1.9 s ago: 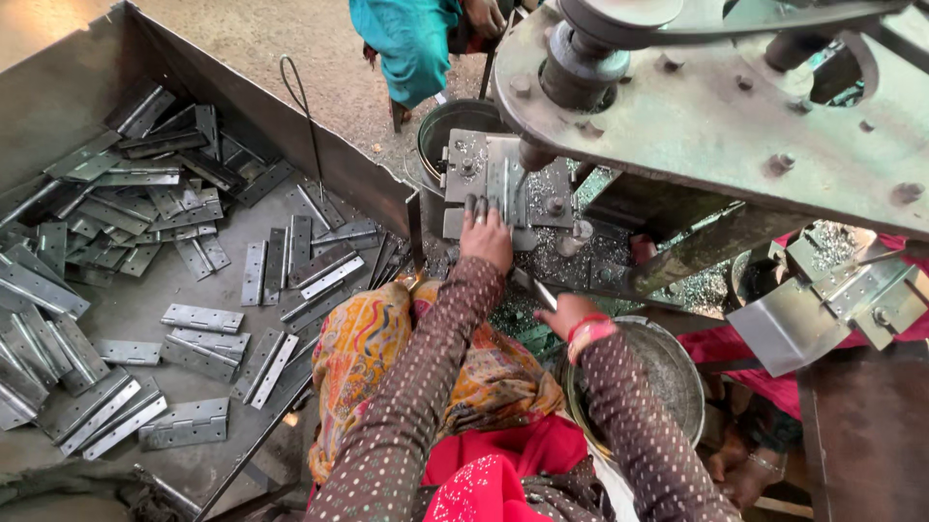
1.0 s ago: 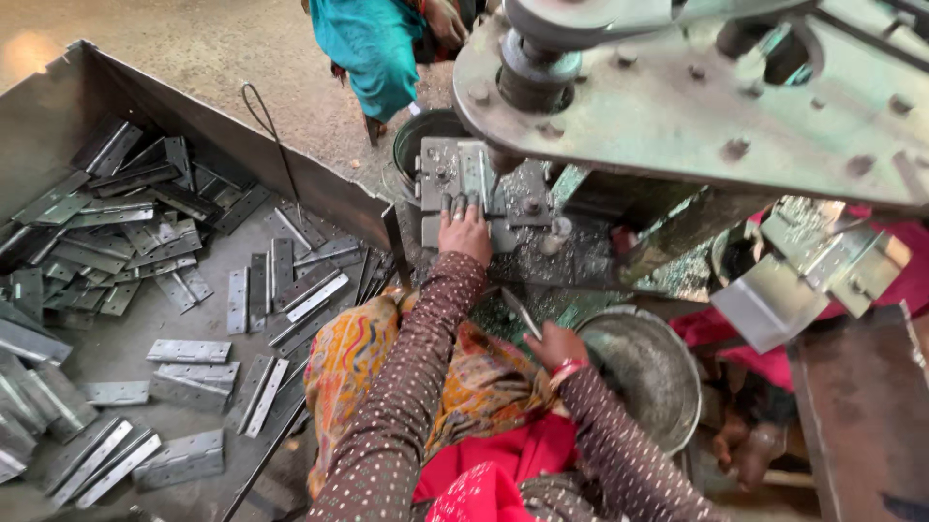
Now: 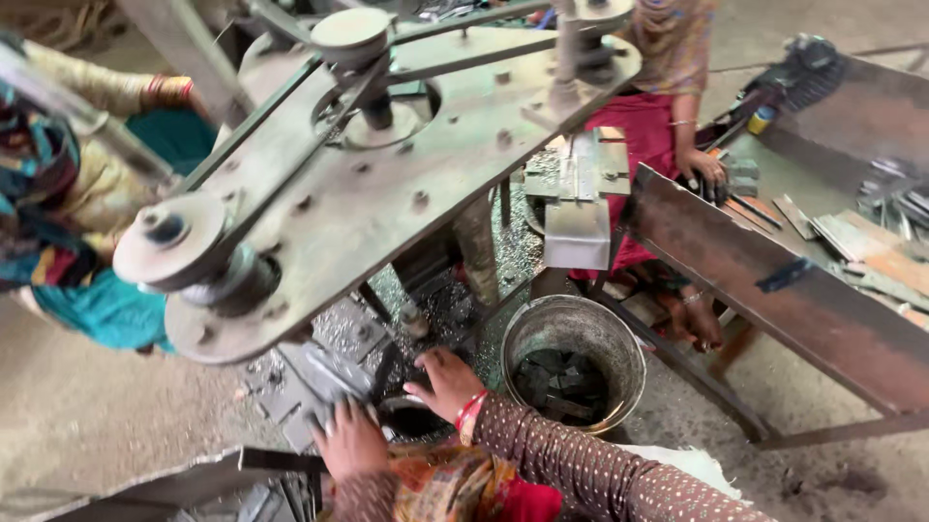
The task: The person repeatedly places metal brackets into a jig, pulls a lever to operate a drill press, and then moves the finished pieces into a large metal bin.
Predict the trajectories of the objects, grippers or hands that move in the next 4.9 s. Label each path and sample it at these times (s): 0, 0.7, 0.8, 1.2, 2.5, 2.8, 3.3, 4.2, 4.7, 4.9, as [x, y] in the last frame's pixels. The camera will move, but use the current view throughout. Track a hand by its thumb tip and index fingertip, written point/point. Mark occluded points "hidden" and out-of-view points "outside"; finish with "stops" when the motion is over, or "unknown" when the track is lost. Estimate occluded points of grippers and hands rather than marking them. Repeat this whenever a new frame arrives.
steel press lever: hidden hidden hidden hidden [397, 385] [397, 385] [409, 412] [434, 407] [437, 404] [426, 394]
steel hinge: [334, 383] [322, 392] [303, 405] [311, 403] [323, 399] [322, 394] [311, 390] [333, 375] [319, 358] [317, 357]
left hand: [361, 409]/[348, 393] [332, 421]/[317, 412] [326, 438]/[298, 418] [323, 432]/[302, 420] [349, 420]/[318, 399] [345, 425]/[317, 410] [357, 407]/[335, 406] [356, 401]/[340, 392] [352, 398]/[339, 384] [348, 396]/[335, 376]
right hand: [405, 385]/[422, 361] [400, 401]/[419, 372] [404, 398]/[421, 370] [394, 386]/[411, 363] [407, 407]/[424, 394] [403, 412]/[422, 400] [408, 402]/[422, 395] [455, 423]/[461, 399] [459, 424]/[471, 406] [449, 414]/[459, 393]

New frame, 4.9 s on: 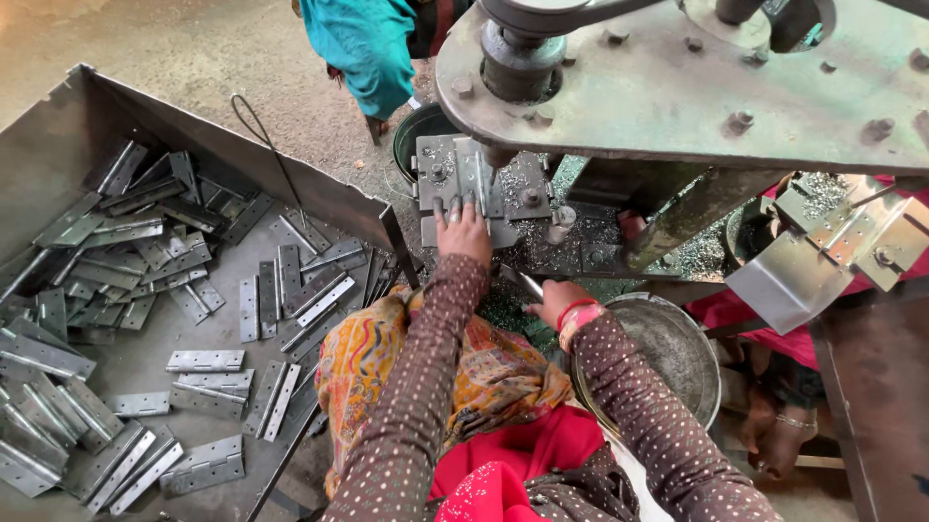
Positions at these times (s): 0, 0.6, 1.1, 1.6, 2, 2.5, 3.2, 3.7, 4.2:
steel press lever: [525, 283] [522, 289] [518, 314] [558, 286] [549, 275] [531, 271] [533, 281] stops
steel hinge: [321, 294] [321, 294] [321, 294] [321, 294] [321, 294] [321, 294] [308, 301] [342, 254] [467, 225]
left hand: [476, 232]/[476, 208] [474, 229]/[472, 206] [477, 248]/[477, 228] [479, 313]/[475, 292] [487, 313]/[478, 293] [407, 314]/[390, 293] [317, 291]/[319, 285] [318, 271]/[315, 256] [478, 263]/[458, 232]
right hand: [532, 312]/[550, 305] [533, 323]/[551, 315] [525, 336]/[544, 332] [573, 301]/[591, 294] [566, 291]/[588, 289] [546, 283]/[567, 278] [546, 290]/[570, 288] [544, 299]/[567, 298] [541, 307]/[562, 299]

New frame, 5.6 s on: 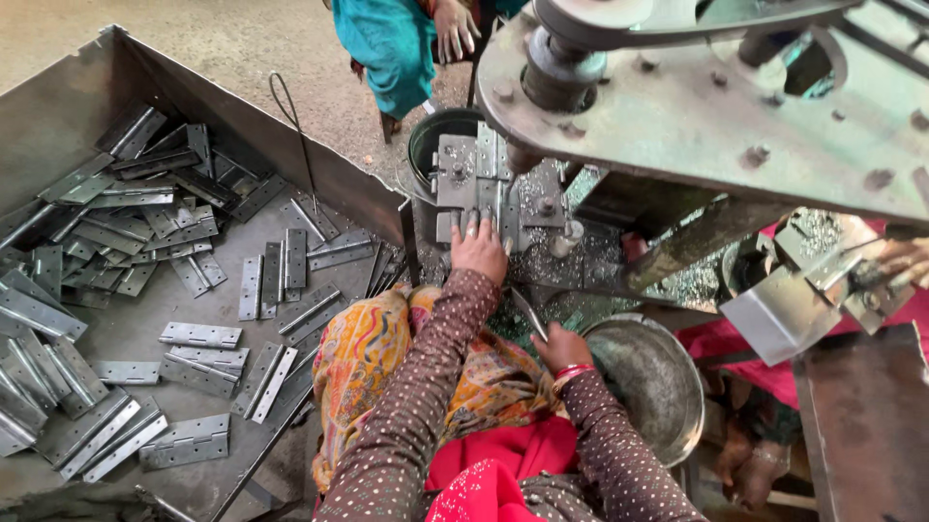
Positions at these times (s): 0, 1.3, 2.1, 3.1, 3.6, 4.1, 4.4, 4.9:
steel press lever: [527, 312] [530, 301] [528, 281] [529, 276] [528, 281] [530, 278] [530, 308] [530, 300]
steel hinge: [496, 210] [500, 173] [495, 183] [469, 192] [498, 196] [499, 203] [500, 208] [497, 183]
left hand: [500, 238]/[493, 224] [496, 226]/[496, 218] [502, 232]/[498, 230] [478, 231]/[456, 215] [499, 222]/[490, 203] [499, 238]/[490, 217] [500, 241]/[492, 219] [497, 223]/[492, 205]
right hand: [534, 331]/[555, 333] [530, 329]/[550, 331] [538, 291]/[560, 281] [533, 281]/[550, 278] [533, 295]/[551, 296] [532, 302]/[555, 292] [531, 328]/[553, 330] [535, 322]/[554, 320]

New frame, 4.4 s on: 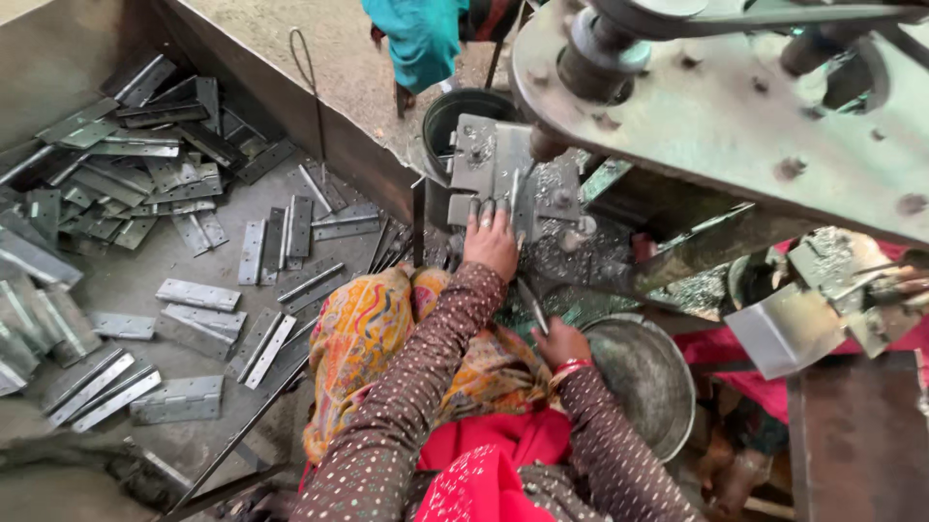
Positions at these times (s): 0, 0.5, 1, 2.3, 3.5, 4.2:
steel press lever: [531, 303] [532, 295] [535, 287] [538, 278] stops
steel hinge: [512, 199] [512, 172] [516, 160] [509, 145] stops
steel hinge: [295, 231] [295, 231] [295, 231] [282, 221] [465, 192] [511, 206]
left hand: [509, 232]/[503, 209] [508, 214]/[504, 195] [515, 210]/[509, 196] [307, 236]/[284, 226] [428, 211]/[419, 204] [513, 237]/[502, 215]
right hand: [531, 323]/[553, 326] [535, 317]/[554, 316] [537, 314]/[557, 308] [543, 303]/[570, 303] [536, 304]/[560, 299] [532, 307]/[557, 305]

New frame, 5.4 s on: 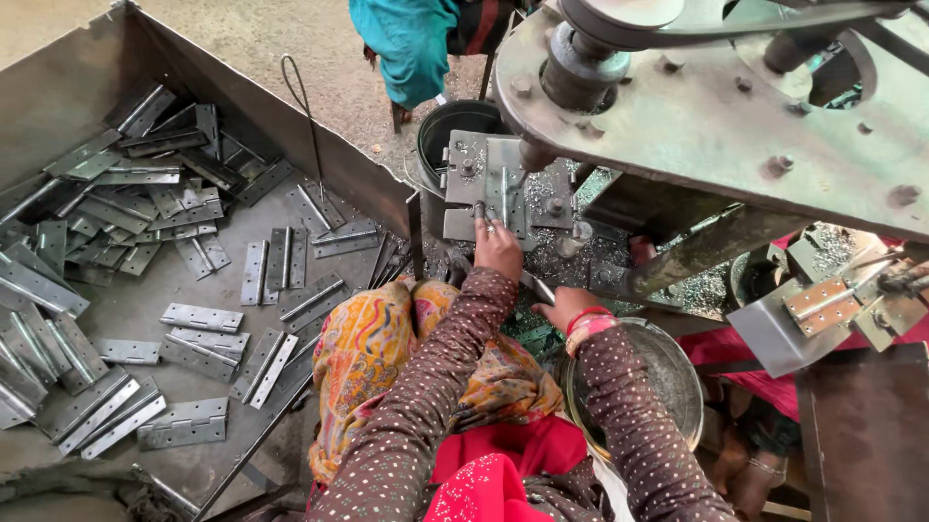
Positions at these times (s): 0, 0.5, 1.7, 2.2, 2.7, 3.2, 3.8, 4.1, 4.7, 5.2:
steel press lever: [537, 286] [534, 297] [535, 292] [534, 294] [531, 310] [552, 301] [552, 301] [552, 301] [537, 307] [535, 309]
steel hinge: [505, 196] [507, 189] [506, 167] [504, 156] [506, 161] [521, 247] [500, 220] [507, 215] [508, 211] [508, 190]
left hand: [508, 236]/[499, 223] [508, 232]/[502, 217] [500, 210]/[495, 197] [501, 204]/[496, 189] [496, 209]/[492, 200] [515, 270]/[514, 258] [504, 245]/[496, 215] [518, 252]/[501, 222] [510, 242]/[501, 222] [503, 239]/[501, 220]
right hand: [536, 310]/[562, 311] [536, 322]/[558, 321] [537, 319]/[561, 319] [539, 322]/[559, 321] [531, 338]/[551, 341] [576, 274]/[603, 265] [574, 278]/[601, 268] [561, 282]/[583, 273] [537, 330]/[559, 326] [534, 337]/[554, 342]

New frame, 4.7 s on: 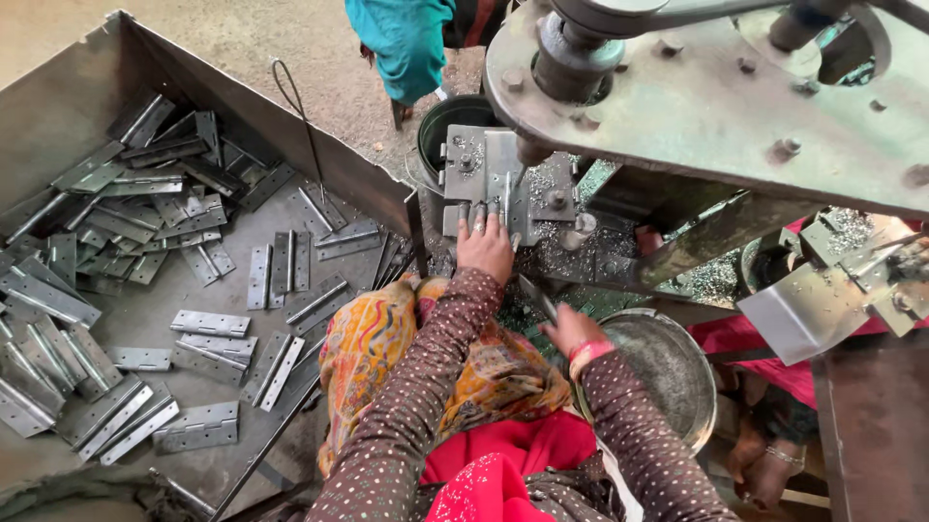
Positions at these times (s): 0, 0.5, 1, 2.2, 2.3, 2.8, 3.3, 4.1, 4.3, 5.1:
steel press lever: [539, 299] [537, 300] [537, 301] [538, 277] [542, 280] [549, 279] [558, 271] [555, 275] [550, 276] [546, 306]
steel hinge: [507, 202] [506, 180] [507, 159] [515, 142] [515, 142] [515, 142] [515, 142] [515, 142] [515, 142] hidden
steel hinge: [290, 261] [290, 261] [290, 261] [273, 244] [281, 244] [289, 247] [290, 250] [521, 195] [519, 194] [514, 178]
left hand: [509, 233]/[499, 214] [502, 230]/[499, 212] [504, 215]/[501, 197] [302, 263]/[279, 250] [302, 252]/[278, 236] [297, 235]/[298, 232] [310, 259]/[297, 232] [526, 235]/[510, 224] [519, 230]/[510, 218] [515, 226]/[509, 205]
right hand: [541, 321]/[563, 317] [537, 329]/[558, 332] [536, 326]/[560, 331] [556, 301]/[582, 309] [559, 303]/[582, 309] [563, 299]/[584, 301] [567, 295]/[593, 297] [549, 297]/[576, 298] [551, 299]/[577, 301] [549, 330]/[569, 334]

